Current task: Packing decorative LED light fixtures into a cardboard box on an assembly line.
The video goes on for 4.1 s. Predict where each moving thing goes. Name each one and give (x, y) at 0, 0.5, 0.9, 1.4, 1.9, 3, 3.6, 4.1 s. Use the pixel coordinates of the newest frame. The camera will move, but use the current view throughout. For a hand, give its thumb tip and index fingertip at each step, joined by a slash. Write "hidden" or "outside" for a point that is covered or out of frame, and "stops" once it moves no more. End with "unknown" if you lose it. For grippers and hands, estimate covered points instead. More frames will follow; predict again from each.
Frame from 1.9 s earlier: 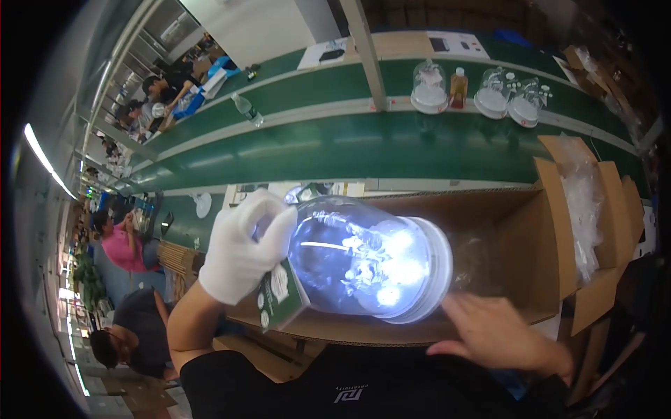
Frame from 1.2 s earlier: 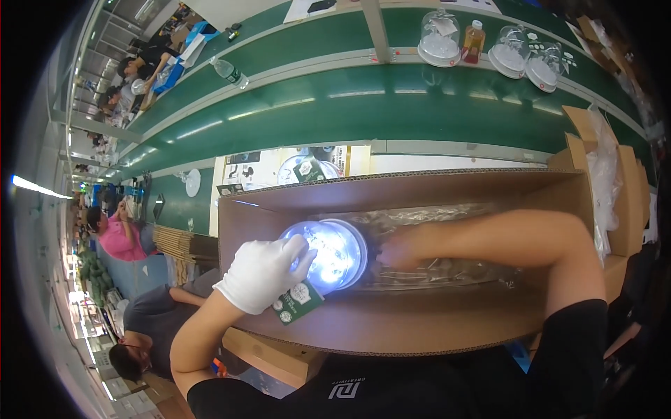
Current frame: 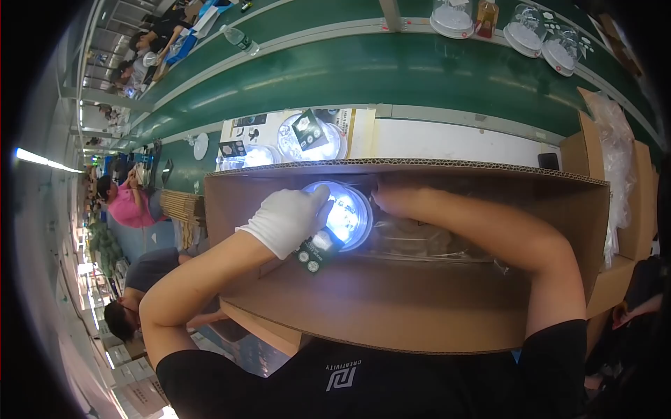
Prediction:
unlit clear cloche with green tag: (311, 139) (311, 139) (311, 139) (311, 139) (315, 143) (372, 159) (445, 209) (418, 219)
clear plastic liner bag: (430, 233) (426, 231) (424, 229) (433, 218) (433, 218) (433, 218) (433, 218) (462, 238)
left hand: (326, 206)/(313, 203) (320, 199)/(310, 194) (322, 210)/(315, 202) (307, 199)/(299, 208) (294, 141)/(289, 129) unknown
right hand: (373, 199)/(377, 185) (378, 196)/(382, 194) (389, 213)/(387, 213) (387, 282)/(387, 271) (375, 318)/(380, 307) (565, 40)/(541, 22) (537, 191)/(529, 184) (469, 212)/(463, 194)

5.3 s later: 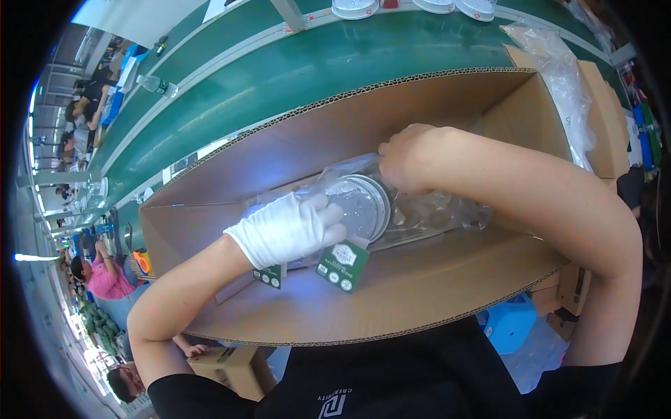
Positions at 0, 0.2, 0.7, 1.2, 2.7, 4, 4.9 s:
unlit clear cloche with green tag: (352, 211) (356, 208) (359, 208) (351, 205) (340, 226) stops
lit LED cloche with green tag: hidden hidden hidden hidden (191, 206) outside (457, 197)
left hand: (321, 238)/(329, 230) (331, 238)/(335, 232) (340, 240)/(341, 229) (363, 232)/(363, 209) (170, 198)/(168, 211) unknown
right hand: (420, 186)/(411, 174) (416, 198)/(411, 173) (417, 196)/(410, 167) (421, 191)/(405, 162) (400, 218)/(378, 192) (439, 202)/(387, 108) (517, 278)/(495, 247)

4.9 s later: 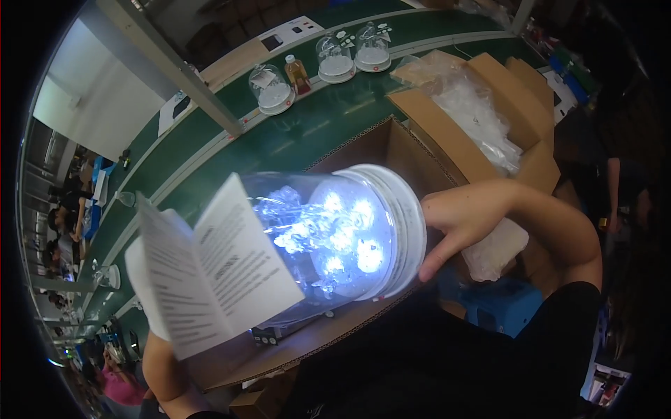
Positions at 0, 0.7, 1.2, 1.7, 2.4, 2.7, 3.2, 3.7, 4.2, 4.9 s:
lit LED cloche with green tag: (330, 239) (336, 238) (326, 235) (342, 224) (366, 236) (360, 238) (370, 227) (380, 233) (373, 223) (382, 235)
clear plastic liner bag: hidden hidden hidden (410, 221) (355, 226) (348, 231) (365, 203) (368, 198) (355, 205) (362, 261)
left hand: (189, 234)/(194, 238) (344, 234)/(319, 230) (347, 220)/(325, 216) (344, 235)/(321, 230) (367, 269)/(348, 258) (369, 276)/(346, 268) (372, 232)/(356, 228) (374, 225)/(363, 219) (381, 231)/(376, 233) (393, 238)/(370, 223)
right hand: (422, 272)/(403, 258) (438, 247)/(436, 244) (413, 248)/(414, 241) (456, 244)/(459, 240) (390, 219)/(382, 209) (394, 211)/(389, 204) (406, 192)/(389, 183) (415, 206)/(392, 193) (409, 221)/(385, 207) (472, 247)/(468, 222)

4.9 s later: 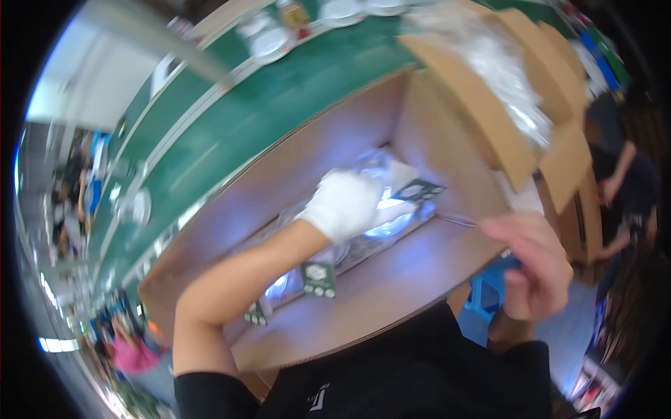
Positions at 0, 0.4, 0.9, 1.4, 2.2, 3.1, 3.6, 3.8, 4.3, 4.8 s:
lit LED cloche with green tag: (273, 285) (273, 285) (273, 285) (243, 284) hidden hidden hidden hidden hidden hidden
unlit clear cloche with green tag: (323, 255) (323, 255) (323, 255) (298, 238) hidden hidden hidden hidden hidden hidden
lit LED cloche with green tag: (388, 207) (373, 210) (359, 235) (391, 237) hidden hidden hidden hidden hidden hidden
long open cardboard box: (341, 230) (341, 230) (341, 230) (302, 216) (437, 409) (578, 326) (545, 319) (543, 320) (540, 323) (548, 304)
clear plastic liner bag: (362, 236) (362, 236) (362, 236) (327, 219) hidden hidden hidden hidden hidden hidden
left hand: (401, 211)/(374, 189) (411, 220)/(429, 205) (301, 243)/(307, 184) (180, 401)/(158, 383) (288, 320)/(261, 293) (312, 245)/(320, 232) unknown
right hand: (504, 269)/(507, 233) (494, 281)/(492, 238) (371, 323)/(369, 297) (274, 353)/(300, 330) unknown

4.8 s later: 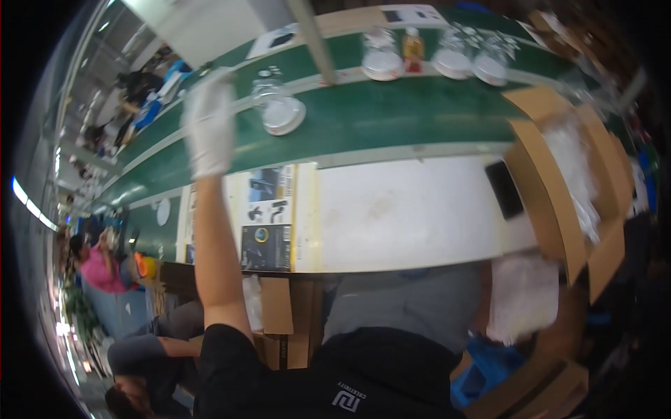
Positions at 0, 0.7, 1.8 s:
unlit clear cloche with green tag: (279, 108) (293, 104) (380, 225)
left hand: (224, 89)/(224, 75) (283, 77)/(283, 74) (396, 226)/(390, 227)
right hand: (544, 412)/outside (505, 335)/(513, 327) (404, 267)/(409, 242)

